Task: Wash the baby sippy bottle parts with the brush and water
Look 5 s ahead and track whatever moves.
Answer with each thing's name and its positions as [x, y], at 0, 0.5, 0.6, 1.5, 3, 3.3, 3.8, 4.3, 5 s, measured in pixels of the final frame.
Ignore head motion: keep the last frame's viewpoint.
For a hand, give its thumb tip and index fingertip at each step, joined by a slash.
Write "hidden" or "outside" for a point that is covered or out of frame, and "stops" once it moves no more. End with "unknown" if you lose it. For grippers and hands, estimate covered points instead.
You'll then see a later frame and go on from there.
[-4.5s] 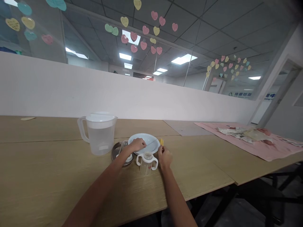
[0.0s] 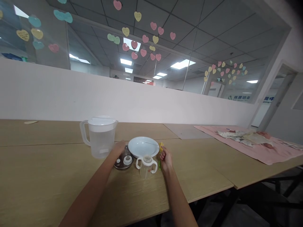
clear straw with white weight: [119, 158] [136, 135] [140, 137] [145, 140] [146, 138] [147, 138] [146, 141] stops
left hand: [126, 151]/[126, 150] [133, 137]/[134, 138] [135, 136]/[138, 138] [142, 139]/[146, 141] [144, 138]/[145, 139] [144, 137]/[145, 138] [146, 138]/[146, 142] stops

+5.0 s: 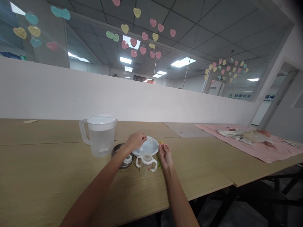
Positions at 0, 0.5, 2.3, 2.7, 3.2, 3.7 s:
right hand: [163, 146]/[165, 146] [164, 146]/[165, 146] [158, 145]/[159, 145] [155, 146]/[155, 146] [160, 144]/[159, 145] [159, 145]/[160, 147]

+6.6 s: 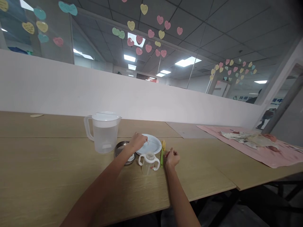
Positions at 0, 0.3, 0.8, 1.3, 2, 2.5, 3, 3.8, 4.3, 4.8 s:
clear straw with white weight: [146, 140] [143, 144] [145, 137] [154, 139] [149, 160] stops
white bottle collar with nipple: [131, 158] [131, 158] [131, 158] [131, 158] [131, 158] [130, 156] [133, 145] [155, 141] [157, 143] [159, 143]
left hand: [145, 141]/[146, 143] [142, 146]/[143, 148] [145, 136]/[147, 137] [154, 137]/[156, 138] [138, 144]/[140, 146] [130, 155]/[130, 155] [131, 142]/[133, 143] [154, 140]/[153, 143] [156, 142]/[155, 145] [156, 143]/[157, 145]
right hand: [172, 147]/[170, 151] [173, 146]/[171, 149] [168, 145]/[166, 148] [167, 145]/[165, 148] [164, 145]/[163, 148] [164, 145]/[162, 146] [164, 146]/[163, 145] [157, 147]/[160, 139] [155, 147]/[160, 140] [157, 147]/[162, 141]

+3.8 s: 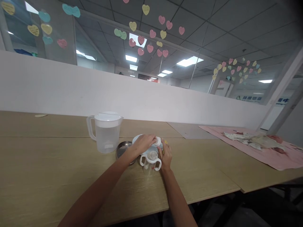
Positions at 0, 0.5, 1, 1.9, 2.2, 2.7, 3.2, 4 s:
white bottle collar with nipple: [157, 141] [159, 144] [161, 143] [162, 143] [164, 144] [168, 145] [167, 145] [162, 151]
left hand: [156, 140]/[155, 143] [158, 143]/[157, 145] [158, 143]/[159, 146] [161, 145]/[160, 147] [162, 146]/[162, 147] [159, 153]/[159, 152] [155, 158]/[154, 154] [152, 157]/[152, 154]
right hand: [158, 148]/[162, 139] [157, 147]/[162, 140] [159, 147]/[164, 141] [159, 147]/[165, 142] [161, 147]/[167, 142] [164, 144]/[170, 142] [164, 145]/[167, 145] [159, 153]/[159, 149]

